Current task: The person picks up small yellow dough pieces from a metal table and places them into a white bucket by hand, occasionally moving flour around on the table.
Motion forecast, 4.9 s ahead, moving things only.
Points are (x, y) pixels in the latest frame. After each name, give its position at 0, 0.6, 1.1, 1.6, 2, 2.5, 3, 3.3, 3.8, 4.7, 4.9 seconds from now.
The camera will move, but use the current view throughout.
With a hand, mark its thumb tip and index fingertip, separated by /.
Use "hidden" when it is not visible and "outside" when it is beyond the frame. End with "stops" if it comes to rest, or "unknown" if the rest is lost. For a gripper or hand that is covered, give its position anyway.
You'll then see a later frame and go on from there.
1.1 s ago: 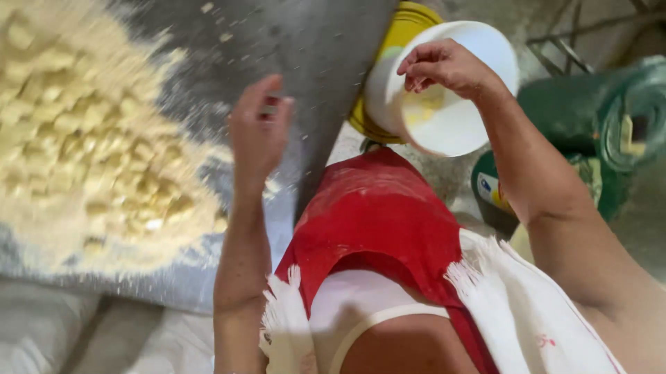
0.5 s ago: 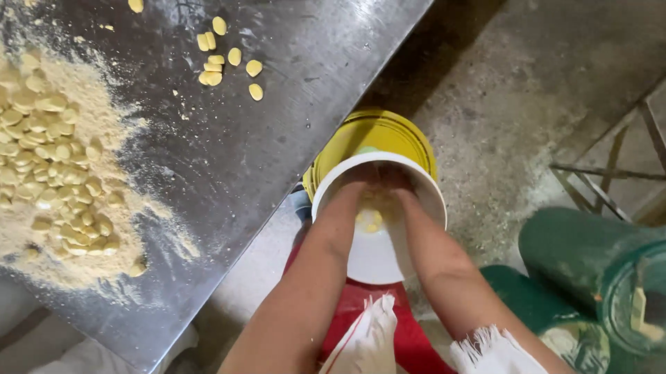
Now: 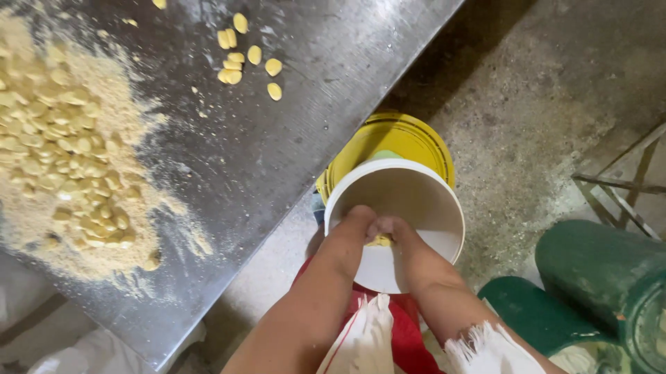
handful of yellow dough pieces: (382, 240) (370, 256) (357, 272) (387, 262) (382, 269) (409, 231) (92, 198) hidden hidden hidden hidden
handful of yellow dough pieces: hidden hidden (335, 263) (352, 219) (352, 224) (353, 223) (116, 191) hidden hidden hidden hidden
left hand: (364, 240)/(364, 231) (346, 259)/(350, 253) (325, 264)/(335, 263) (359, 225)/(363, 217) (361, 222)/(360, 212) (362, 220)/(367, 209) (124, 195)/(121, 185) (83, 173)/(71, 162) (194, 213)/(194, 200) (208, 250)/(203, 240) (265, 240)/(262, 225)
right hand: (364, 233)/(365, 232) (349, 263)/(349, 250) (362, 252)/(361, 250) (389, 231)/(379, 232) (374, 239)/(371, 235) (421, 200)/(409, 207) (105, 181)/(109, 173) (60, 142)/(55, 129) (372, 223)/(370, 219) (341, 227)/(340, 221) (349, 227)/(348, 219)

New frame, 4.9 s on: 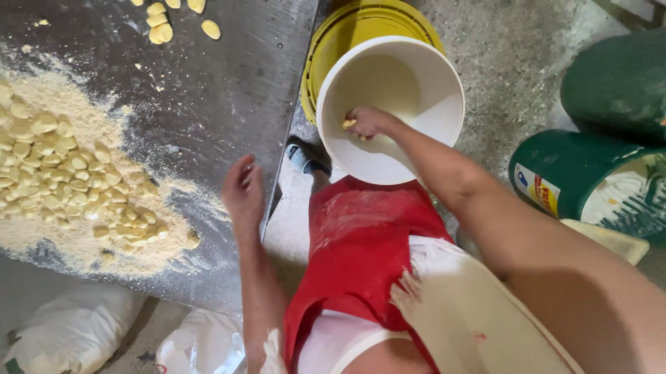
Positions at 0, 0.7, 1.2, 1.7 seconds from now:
small yellow dough piece: (349, 124) (402, 137) (262, 142) hidden
left hand: (259, 171)/(250, 158) (296, 156)/(287, 143) (196, 197)/(189, 188) (162, 229)/(161, 220)
right hand: (350, 132)/(347, 126) (400, 142)/(405, 137) (256, 149)/(265, 145) (155, 125)/(131, 112)

